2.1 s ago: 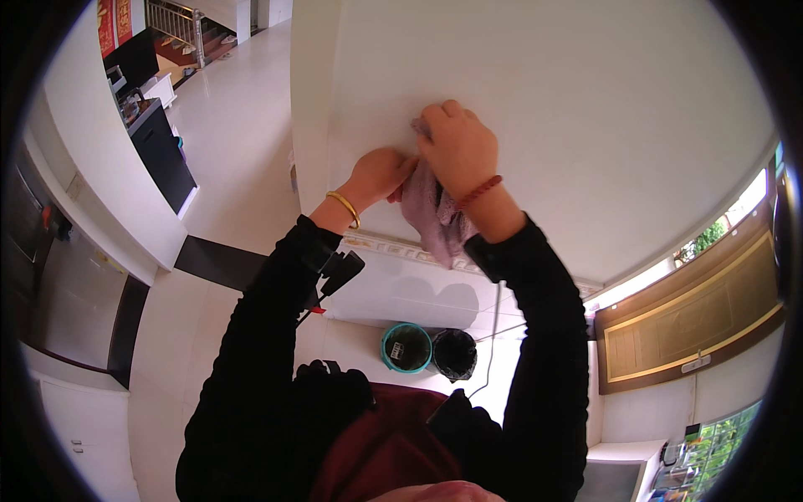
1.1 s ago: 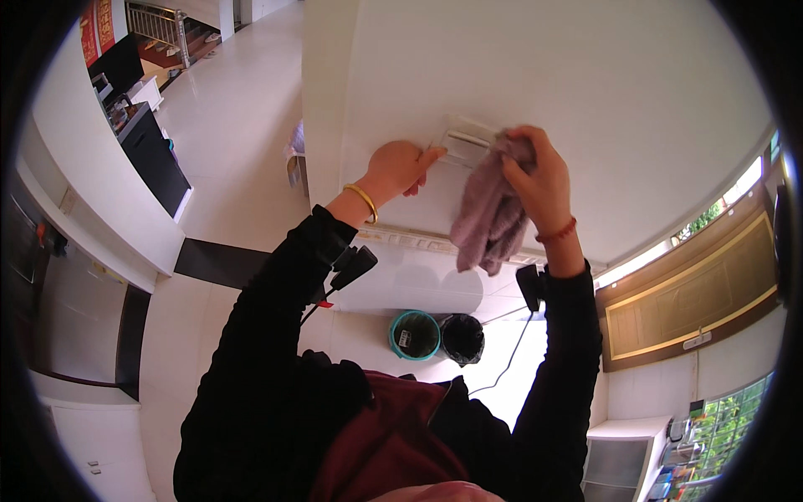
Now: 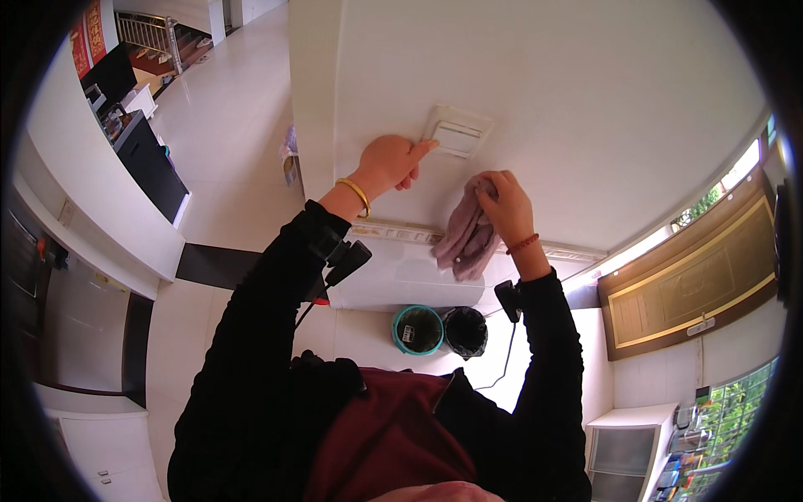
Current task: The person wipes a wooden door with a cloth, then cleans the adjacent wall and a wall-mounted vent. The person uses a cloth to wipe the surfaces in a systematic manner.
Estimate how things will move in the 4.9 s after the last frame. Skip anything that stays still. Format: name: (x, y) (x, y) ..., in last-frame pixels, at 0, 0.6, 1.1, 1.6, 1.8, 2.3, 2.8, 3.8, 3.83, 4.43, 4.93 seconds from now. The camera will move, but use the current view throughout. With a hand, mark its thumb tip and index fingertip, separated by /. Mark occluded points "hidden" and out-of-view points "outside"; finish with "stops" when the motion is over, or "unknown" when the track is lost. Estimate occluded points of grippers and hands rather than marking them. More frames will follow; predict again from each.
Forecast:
mauve cleaning cloth: (469, 228) (435, 238) (446, 244) (443, 237) (444, 224) (484, 223) (447, 166) (463, 211) (461, 213) (433, 194) (442, 209)
left hand: (435, 144)/(408, 177) (413, 160)/(422, 174) (422, 180)/(416, 176) (451, 176)/(462, 187) (448, 159)/(463, 170) (430, 163)/(413, 189) (442, 144)/(434, 181) (449, 167)/(448, 174) (449, 165)/(448, 176) (453, 158)/(443, 166) (450, 148)/(453, 173)
right hand: (481, 189)/(481, 177) (477, 203)/(467, 200) (505, 211)/(472, 201) (480, 236)/(500, 190) (458, 247)/(433, 214) (503, 196)/(514, 168) (456, 147)/(456, 126) (497, 141)/(504, 134) (492, 139)/(497, 131) (458, 121)/(458, 106) (474, 122)/(475, 111)

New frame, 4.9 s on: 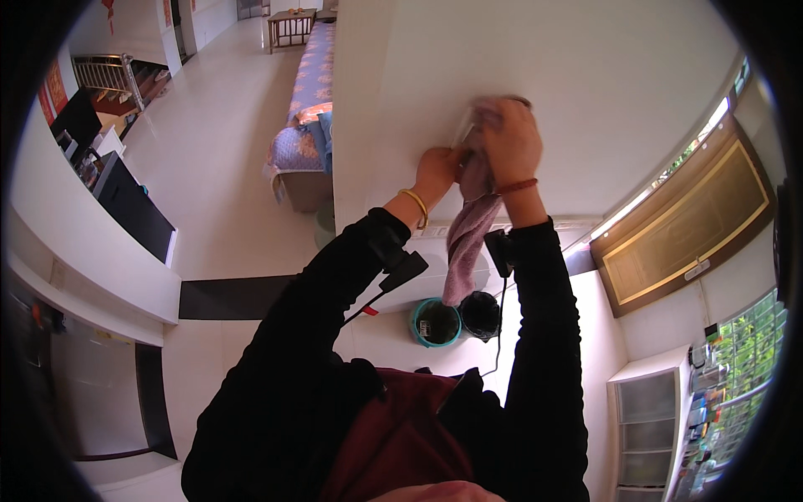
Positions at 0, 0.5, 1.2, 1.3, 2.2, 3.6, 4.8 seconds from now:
mauve cleaning cloth: (474, 201) (476, 196) (488, 198) (471, 186) (416, 230) (435, 209) (462, 211)
left hand: (468, 143)/(470, 166) (464, 148)/(460, 164) (463, 146)/(465, 167) (455, 155)/(456, 171) (409, 190)/(410, 203) (410, 201)/(413, 214) (411, 202)/(415, 216)
right hand: (493, 118)/(492, 108) (499, 135)/(506, 121) (504, 155)/(516, 139) (484, 144)/(491, 127) (445, 174)/(451, 163) (474, 151)/(481, 152) (482, 151)/(492, 156)

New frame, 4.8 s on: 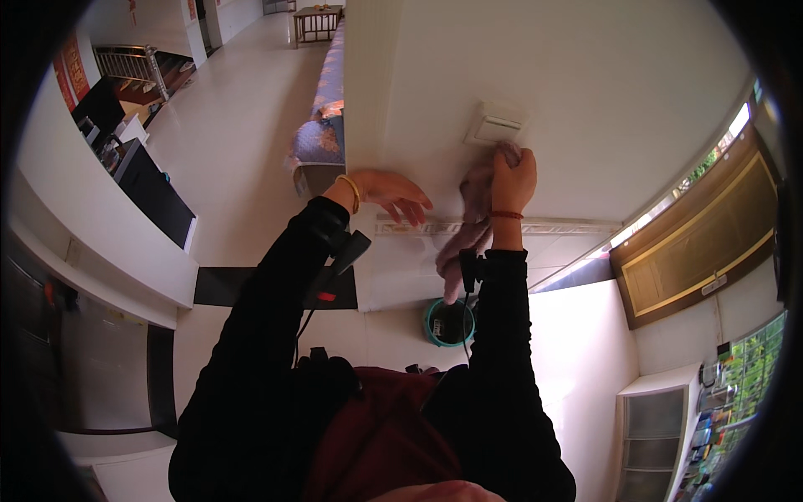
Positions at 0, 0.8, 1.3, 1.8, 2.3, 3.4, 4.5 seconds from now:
mauve cleaning cloth: (476, 207) (494, 197) (497, 198) (497, 103) (474, 177) (481, 200) (488, 197)
left hand: (424, 196)/(428, 211) (438, 179)/(435, 202) (474, 132)/(456, 172) (467, 139)/(450, 167) (469, 135)/(456, 169) (473, 136)/(461, 169) (472, 137)/(463, 167)
right hand: (497, 148)/(507, 153) (521, 138)/(530, 138) (515, 150)/(523, 146) (487, 133)/(489, 125) (488, 143)/(487, 135) (501, 147)/(502, 143) (508, 151)/(513, 147)

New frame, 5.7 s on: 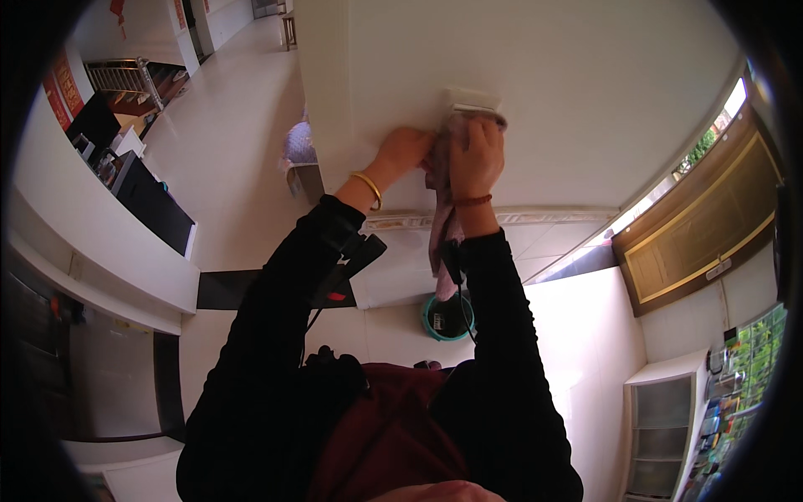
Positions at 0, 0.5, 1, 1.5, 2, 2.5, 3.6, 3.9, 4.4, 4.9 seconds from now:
mauve cleaning cloth: (443, 188) (428, 200) (443, 210) (463, 182) (471, 182) (452, 196) (481, 185) (498, 189) (501, 205) (457, 225)
left hand: (433, 132)/(437, 153) (434, 147)/(426, 162) (442, 150)/(431, 166) (455, 135)/(439, 155) (453, 131)/(442, 161) (460, 133)/(443, 155) (457, 130)/(447, 161) (450, 129)/(444, 160) (441, 124)/(437, 159) (441, 129)/(434, 161)
right hand: (456, 132)/(456, 126) (455, 137)/(460, 132) (464, 153)/(463, 145) (482, 116)/(481, 113) (485, 104)/(488, 101) (468, 107)/(471, 107) (485, 108)/(489, 101) (509, 114)/(513, 108) (505, 150)/(507, 138) (464, 178)/(465, 166)

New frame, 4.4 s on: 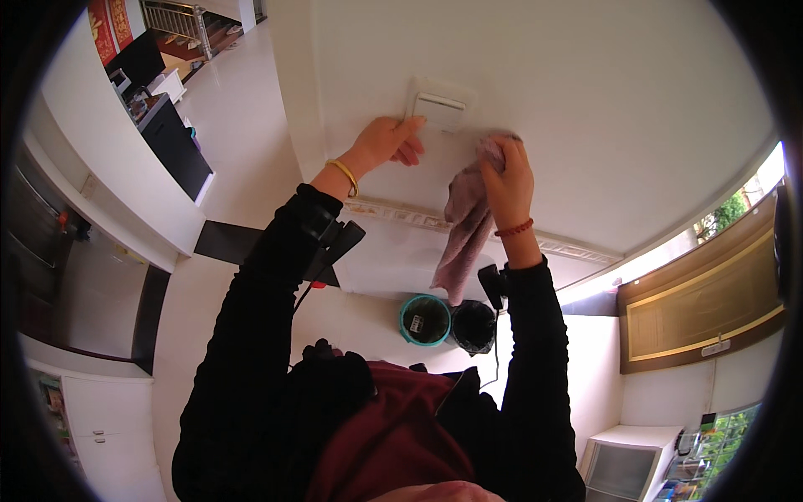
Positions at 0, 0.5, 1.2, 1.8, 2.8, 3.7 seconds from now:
mauve cleaning cloth: (468, 213) (422, 225) (382, 191) (389, 177) (328, 234) (411, 251)
left hand: (422, 117)/(416, 153) (421, 122)/(413, 155) (373, 169)/(363, 189) (368, 174)/(359, 197) (312, 201)/(302, 218) (351, 226)/(343, 241)
right hand: (486, 156)/(490, 143) (441, 178)/(444, 165) (422, 135)/(429, 129) (422, 134)/(429, 129) (342, 206)/(350, 204) (431, 229)/(431, 217)

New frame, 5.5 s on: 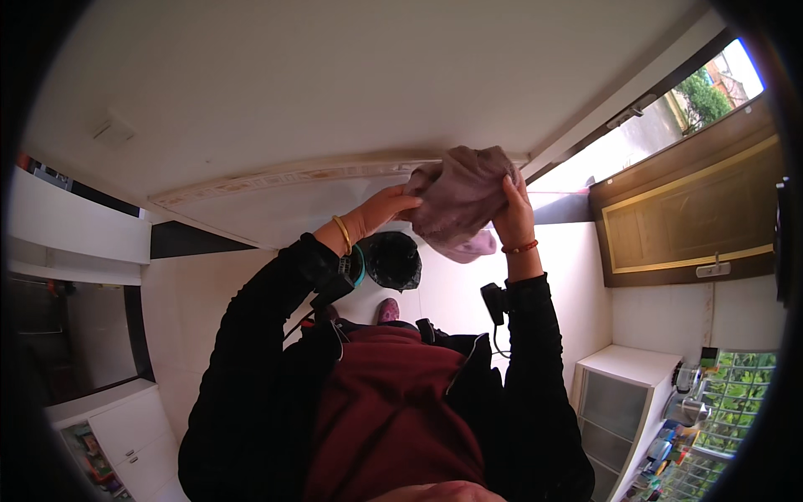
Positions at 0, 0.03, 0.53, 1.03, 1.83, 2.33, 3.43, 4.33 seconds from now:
mauve cleaning cloth: (462, 198) (462, 202) (382, 252) (357, 234) (165, 222) (237, 200) (190, 244) (192, 206)
left hand: (421, 204)/(431, 193) (422, 203)/(433, 191) (415, 207)/(431, 188) (337, 229)/(345, 224) (150, 214)/(152, 207) (227, 196)/(221, 179) (176, 229)/(172, 207) (182, 211)/(168, 194)
right hand: (504, 177)/(500, 157) (506, 180)/(506, 160) (405, 220)/(406, 205) (396, 177)/(393, 171) (177, 204)/(161, 198) (255, 191)/(241, 182) (204, 246)/(213, 240) (201, 194)/(201, 198)

